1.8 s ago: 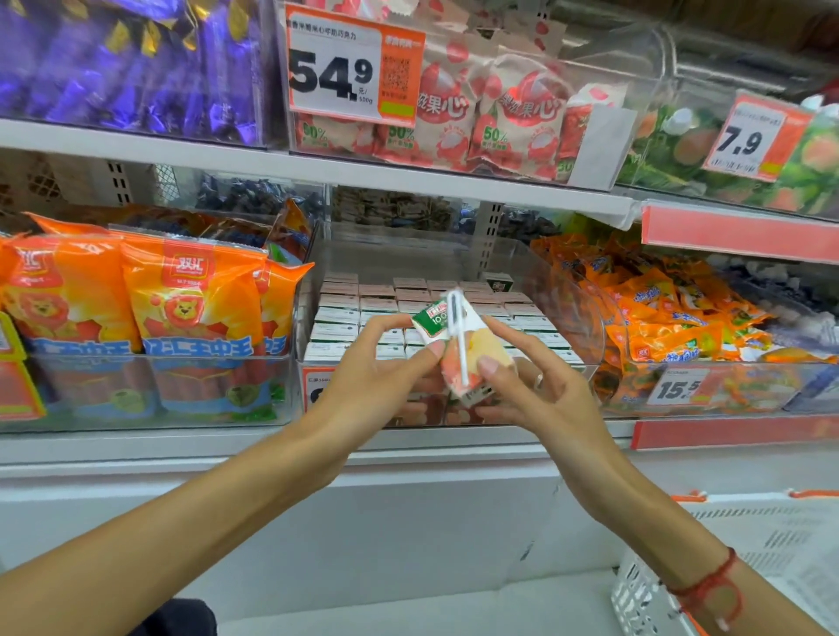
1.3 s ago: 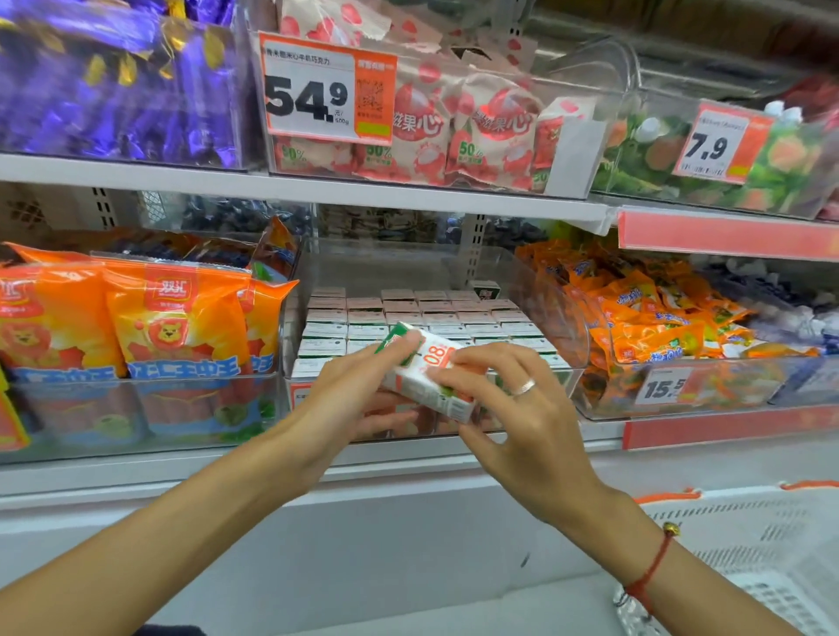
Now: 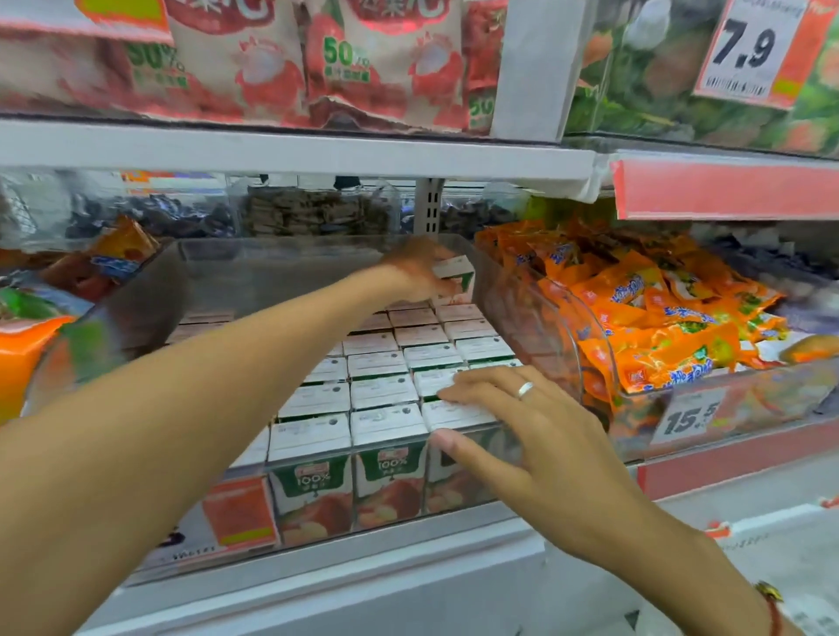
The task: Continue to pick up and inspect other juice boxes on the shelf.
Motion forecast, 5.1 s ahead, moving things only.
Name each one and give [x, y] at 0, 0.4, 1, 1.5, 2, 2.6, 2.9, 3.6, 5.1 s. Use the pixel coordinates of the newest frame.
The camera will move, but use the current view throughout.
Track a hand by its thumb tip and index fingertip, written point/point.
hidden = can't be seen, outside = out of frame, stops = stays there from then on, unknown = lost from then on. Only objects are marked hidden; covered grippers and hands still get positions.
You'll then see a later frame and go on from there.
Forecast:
green and white peach juice box: [452, 279] [450, 299] [444, 299] stops
green and white apple juice box: [438, 290] [438, 290] [444, 286] [439, 274] [363, 299] [303, 601] [292, 572] [237, 558] [276, 484]
left hand: [459, 287]/[456, 250] [451, 297]/[448, 297] [445, 287]/[425, 284] [439, 257]/[421, 265] [319, 222]/[344, 280] [317, 498]/[333, 470] [303, 475]/[311, 465] [289, 479]/[298, 431] [266, 424]/[292, 444]
right hand: [440, 436]/[430, 395] [446, 423]/[429, 392] [463, 394]/[432, 396] [439, 421]/[428, 396] [460, 381]/[437, 379] [353, 475]/[328, 494] [332, 513]/[314, 505] [278, 574]/[326, 524] [287, 566]/[335, 409]

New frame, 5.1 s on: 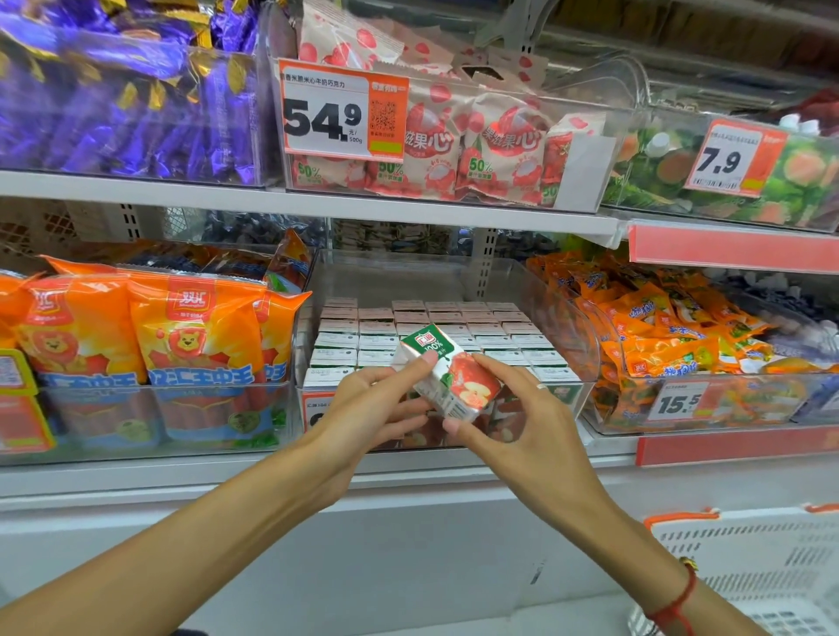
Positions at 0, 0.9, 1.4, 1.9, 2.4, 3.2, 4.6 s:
green and white apple juice box: [450, 374] [462, 385] [453, 386] [447, 381] [469, 400] [480, 364] [490, 282]
left hand: [435, 352]/[431, 373] [459, 420]/[457, 340] [460, 382]/[444, 348] [436, 366]/[429, 325] [437, 360]/[433, 383] [422, 327]/[447, 327] [491, 289]/[493, 263]
right hand: [441, 421]/[465, 350] [491, 373]/[456, 368] [440, 427]/[468, 364] [464, 414]/[470, 341] [501, 370]/[473, 406] [482, 396]/[495, 342] [527, 363]/[510, 363]

